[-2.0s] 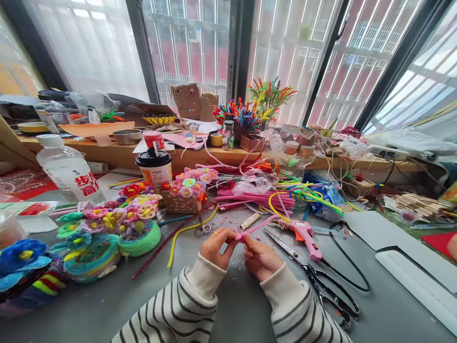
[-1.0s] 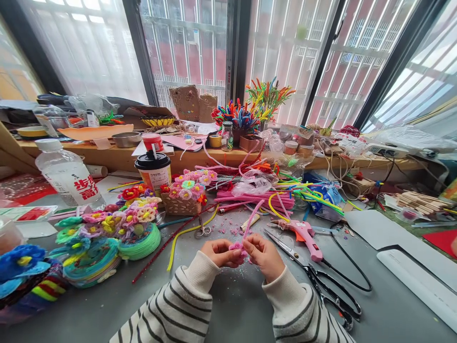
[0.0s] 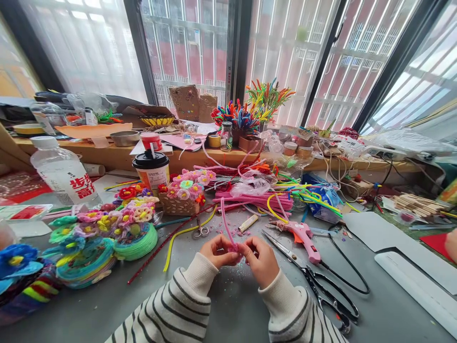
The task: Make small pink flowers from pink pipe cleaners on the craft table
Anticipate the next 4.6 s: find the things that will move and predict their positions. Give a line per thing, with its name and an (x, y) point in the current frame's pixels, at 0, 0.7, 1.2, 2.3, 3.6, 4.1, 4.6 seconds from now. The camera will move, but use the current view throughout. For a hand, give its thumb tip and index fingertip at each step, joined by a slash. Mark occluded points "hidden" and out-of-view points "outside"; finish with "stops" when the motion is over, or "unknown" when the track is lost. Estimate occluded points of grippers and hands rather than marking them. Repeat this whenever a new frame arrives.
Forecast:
pink pipe cleaner flower: (235, 248) (232, 257) (233, 254) (235, 251) (237, 246) (257, 244) (238, 288)
left hand: (240, 255)/(229, 250) (239, 242)/(235, 250) (239, 245)/(235, 248) (236, 239)/(235, 260) (229, 239)/(229, 254) (196, 237)/(202, 232) (197, 222)/(199, 221)
right hand: (240, 244)/(242, 253) (238, 249)/(236, 260) (239, 245)/(239, 259) (240, 245)/(239, 259) (244, 241)/(240, 256) (261, 239)/(262, 256) (240, 272)/(249, 295)

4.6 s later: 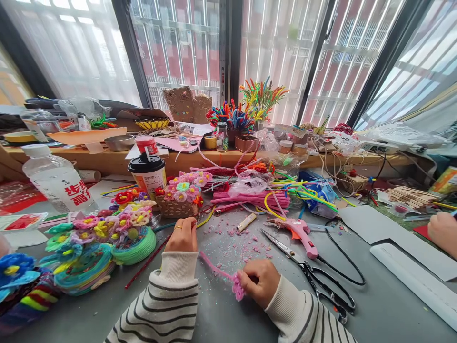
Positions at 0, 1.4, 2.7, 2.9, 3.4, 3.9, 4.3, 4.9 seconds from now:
pink pipe cleaner flower: (238, 286) (236, 289) (227, 254) (230, 259) (229, 246) (237, 237) (228, 234) (226, 234)
small silver scissors: hidden (251, 234) (241, 238) (242, 242) (246, 241) (246, 237) (242, 247) (236, 251)
left hand: (195, 224)/(197, 222) (240, 296)/(239, 272) (233, 238)/(233, 244) (237, 245)/(233, 250) (233, 232)/(233, 230) (235, 233)/(233, 239) (229, 228)/(226, 228) (229, 229)/(226, 229)
right hand: (239, 271)/(249, 292) (249, 243)/(248, 239) (237, 253)/(232, 260) (237, 254)/(232, 259) (237, 244)/(241, 258) (238, 240)/(238, 250) (237, 255)/(230, 263) (228, 261)/(237, 279)

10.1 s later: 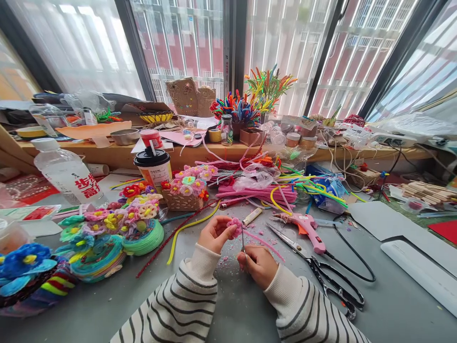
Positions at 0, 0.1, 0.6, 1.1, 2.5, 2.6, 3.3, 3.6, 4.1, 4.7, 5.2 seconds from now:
pink pipe cleaner flower: (235, 227) (234, 226) (218, 219) (233, 226) (233, 225) (233, 226) (231, 227) (230, 226) (216, 219) (204, 211) (238, 230)
small silver scissors: (243, 243) (243, 242) (257, 237) (245, 241) (247, 241) (249, 241) (247, 241) (242, 244) (248, 237) (221, 237) hidden
left hand: (237, 228)/(232, 222) (237, 228)/(232, 222) (220, 218)/(215, 213) (238, 227)/(232, 221) (235, 225)/(231, 222) (237, 226)/(231, 224) (234, 224)/(226, 228) (235, 224)/(226, 228) (218, 216)/(211, 216) (204, 210)/(199, 216) (236, 225)/(237, 232)
right hand: (238, 254)/(244, 272) (239, 253)/(245, 272) (259, 251)/(250, 265) (241, 255)/(241, 271) (242, 252)/(252, 272) (243, 253)/(249, 270) (242, 250)/(250, 272) (238, 260)/(244, 279) (241, 248)/(249, 269) (224, 247)/(226, 245) (246, 231)/(244, 235)

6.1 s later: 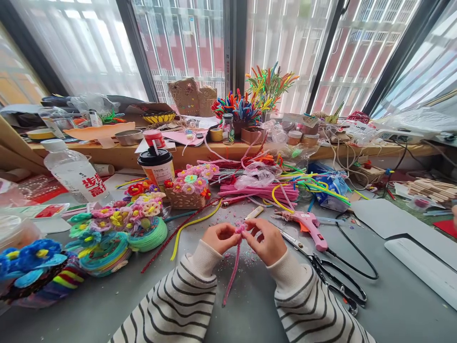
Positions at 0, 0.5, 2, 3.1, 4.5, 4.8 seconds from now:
right hand: (244, 233)/(243, 227) (244, 234)/(241, 237) (246, 231)/(240, 228) (243, 232)/(240, 234) (247, 229)/(247, 231) (248, 228)/(247, 232)

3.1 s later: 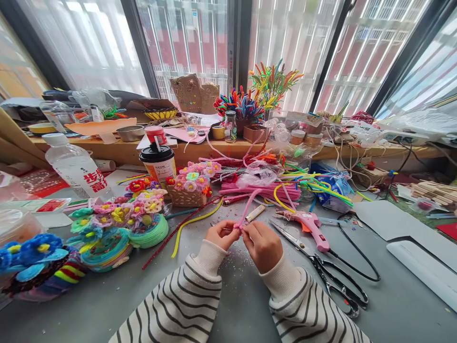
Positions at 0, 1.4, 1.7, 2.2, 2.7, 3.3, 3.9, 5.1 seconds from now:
pink pipe cleaner flower: (239, 228) (244, 233) (245, 234) (246, 239) (240, 244) (243, 240) (243, 241) (241, 237)
left hand: (242, 229)/(239, 227) (249, 236)/(243, 229) (248, 236)/(243, 229) (248, 241)/(245, 234) (238, 245)/(239, 240) (244, 241)/(242, 235) (244, 242)/(243, 236) (242, 238)/(242, 234)
right hand: (244, 231)/(242, 233) (248, 227)/(249, 230) (250, 227)/(248, 231) (250, 229)/(253, 242) (250, 235)/(249, 247) stops

